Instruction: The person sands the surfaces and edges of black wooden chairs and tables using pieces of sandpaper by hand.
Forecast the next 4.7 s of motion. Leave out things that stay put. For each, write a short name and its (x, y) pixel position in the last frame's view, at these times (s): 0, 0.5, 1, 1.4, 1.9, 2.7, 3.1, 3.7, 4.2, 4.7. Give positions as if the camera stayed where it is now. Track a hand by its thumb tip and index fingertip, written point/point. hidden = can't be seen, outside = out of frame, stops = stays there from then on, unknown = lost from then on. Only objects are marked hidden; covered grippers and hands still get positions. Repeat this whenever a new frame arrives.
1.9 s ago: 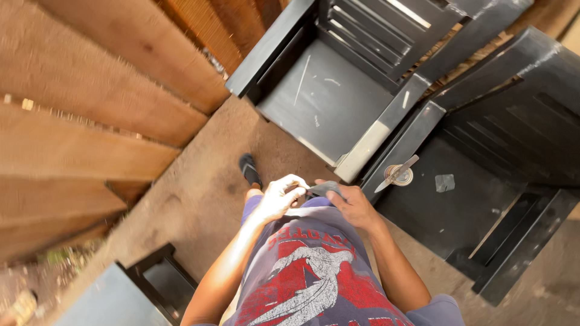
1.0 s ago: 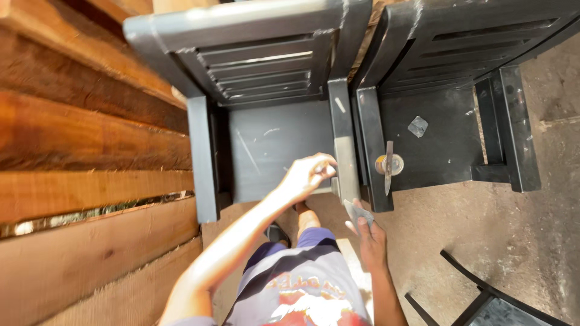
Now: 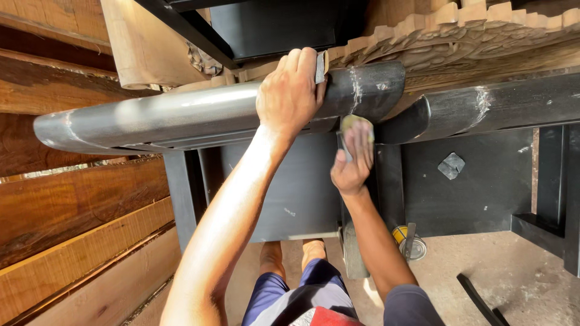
gray folded sandpaper: (353, 134) (371, 69) (348, 133) (359, 140) outside outside outside outside (329, 187) outside
gray folded sandpaper: (321, 66) (323, 63) (323, 69) (319, 64) (211, 58) (213, 60) (211, 56) (212, 55) (199, 56) hidden
left hand: (321, 75)/(310, 62) (320, 72)/(310, 66) (320, 76)/(309, 65) (315, 72)/(307, 58) (218, 53)/(208, 65) (219, 66)/(207, 63) (219, 62)/(206, 59) (220, 58)/(209, 59) (205, 60)/(202, 71) (227, 194)/(238, 180)
right hand: (341, 144)/(351, 124) (342, 96)/(355, 68) (335, 144)/(345, 121) (356, 151)/(362, 123) outside outside outside outside (328, 207)/(330, 179) outside

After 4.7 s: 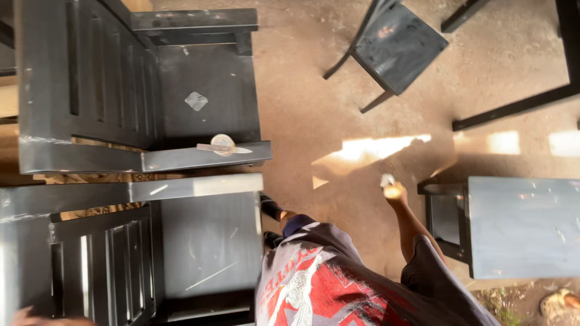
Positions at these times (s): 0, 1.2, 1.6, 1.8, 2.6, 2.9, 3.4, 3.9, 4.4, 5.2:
gray folded sandpaper: (387, 181) (464, 200) (454, 188) (451, 153) (379, 92) (328, 102) (271, 137) (263, 112) (265, 118) (265, 119)
gray folded sandpaper: hidden (331, 185) (314, 176) (322, 146) (369, 93) (308, 122) (275, 148) (277, 144) hidden hidden
left hand: (35, 320)/(39, 309) (338, 181)/(328, 189) (320, 170)/(312, 181) (326, 142)/(321, 150) (374, 85)/(368, 90) (309, 127)/(302, 116) (268, 146)/(266, 142) (270, 144)/(268, 137) (264, 141)/(258, 136) (263, 136)/(255, 134)
right hand: (387, 174)/(386, 177) (466, 192)/(461, 193) (451, 190)/(455, 198) (449, 147)/(451, 151) (380, 89)/(375, 96) (330, 98)/(323, 99) (272, 136)/(268, 129) (264, 123)/(264, 114) stops

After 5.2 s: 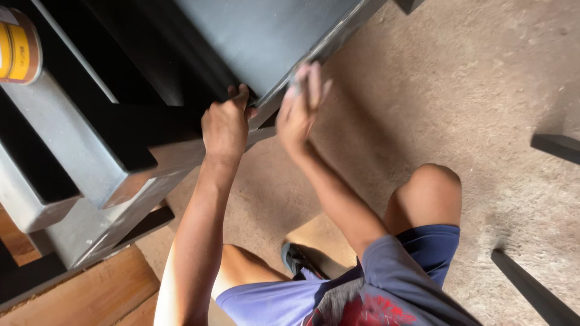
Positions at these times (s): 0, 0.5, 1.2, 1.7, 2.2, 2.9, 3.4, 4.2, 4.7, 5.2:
gray folded sandpaper: (298, 81) (308, 65) (341, 35) outside (368, 19) (314, 80) (276, 125) (312, 120) (331, 117) hidden
gray folded sandpaper: hidden (247, 102) (248, 107) (250, 109) (253, 106) hidden hidden hidden (263, 68) (270, 68)
left hand: (255, 107)/(243, 86) (253, 109)/(245, 87) (254, 110)/(244, 91) (256, 113)/(245, 92) (252, 106)/(246, 95) (247, 112)/(240, 91) (250, 110)/(243, 86) (247, 110)/(243, 86) (269, 70)/(252, 52) (280, 63)/(260, 47)
right hand: (289, 88)/(298, 68) (307, 71)/(314, 48) (335, 40)/(344, 16) outside unknown

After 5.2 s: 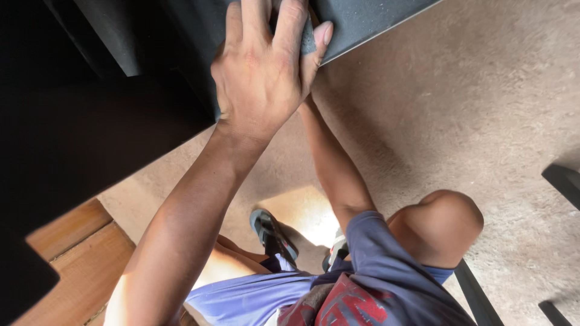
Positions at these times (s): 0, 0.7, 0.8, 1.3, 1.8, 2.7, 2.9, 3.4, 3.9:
gray folded sandpaper: hidden hidden hidden (308, 113) (283, 87) (293, 74) (282, 97) (248, 107) (234, 116)
gray folded sandpaper: (308, 38) (308, 36) (305, 39) (308, 93) (190, 143) hidden hidden (178, 146) (144, 169)
left hand: (329, 34)/outside (325, 27)/outside (324, 31)/outside (315, 109)/(290, 85) (210, 133)/(193, 125) (207, 136)/(208, 133) (208, 133)/(211, 131) (190, 142)/(190, 135) (157, 160)/(170, 161)
right hand: (280, 65)/(281, 54) (283, 60)/(288, 40) (287, 68)/(291, 46) (308, 104)/(301, 99) (283, 86)/(284, 76) (282, 96)/(276, 87) (281, 104)/(276, 94) (240, 116)/(240, 104) (225, 121)/(250, 102)

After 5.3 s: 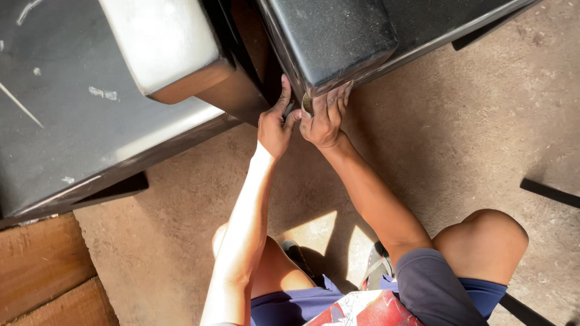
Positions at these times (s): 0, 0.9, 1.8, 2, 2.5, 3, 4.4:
gray folded sandpaper: (310, 101) (341, 127) (316, 94) (328, 146) (340, 150) (393, 86) (454, 72)
gray folded sandpaper: (289, 110) hidden hidden hidden (317, 168) (256, 126) outside
left hand: (301, 112)/(285, 75) (303, 113)/(283, 77) (274, 114)/(282, 97) (279, 126)/(287, 112) (322, 174)/(333, 149) (265, 137)/(253, 108) outside
right hand: (305, 103)/(319, 73) (379, 85)/(408, 65) (312, 108)/(322, 90) (328, 146)/(327, 136) (337, 163)/(333, 149) (378, 99)/(384, 99) (479, 89)/(401, 69)

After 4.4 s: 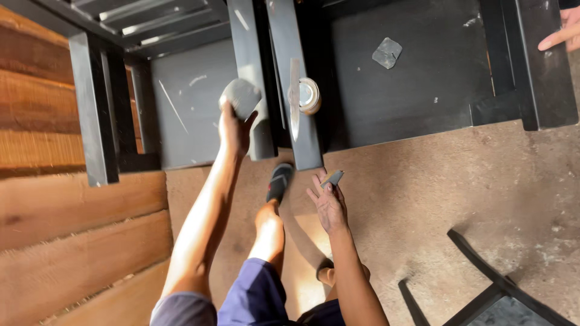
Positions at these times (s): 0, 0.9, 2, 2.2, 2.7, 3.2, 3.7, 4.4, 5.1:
gray folded sandpaper: (333, 178) (344, 212) outside outside hidden hidden hidden hidden hidden
gray folded sandpaper: (240, 97) (295, 86) (295, 194) (309, 216) (288, 260) (233, 312) outside outside outside
small yellow can with a knife on top: (304, 96) (304, 96) (304, 96) (304, 96) (304, 96) (371, 233) (377, 252) outside outside
black wooden armchair: (408, 59) (413, 73) (409, 192) stops
left hand: (225, 100)/(237, 92) (286, 78)/(296, 84) (293, 192)/(300, 191) (304, 212)/(310, 205) (291, 256)/(296, 260) (240, 307)/(241, 303) outside outside outside/(281, 316)
right hand: (329, 186)/(326, 171) (341, 213)/(341, 210) outside outside (319, 297)/(336, 287) (376, 267)/(382, 268) (331, 307)/(347, 295) outside outside

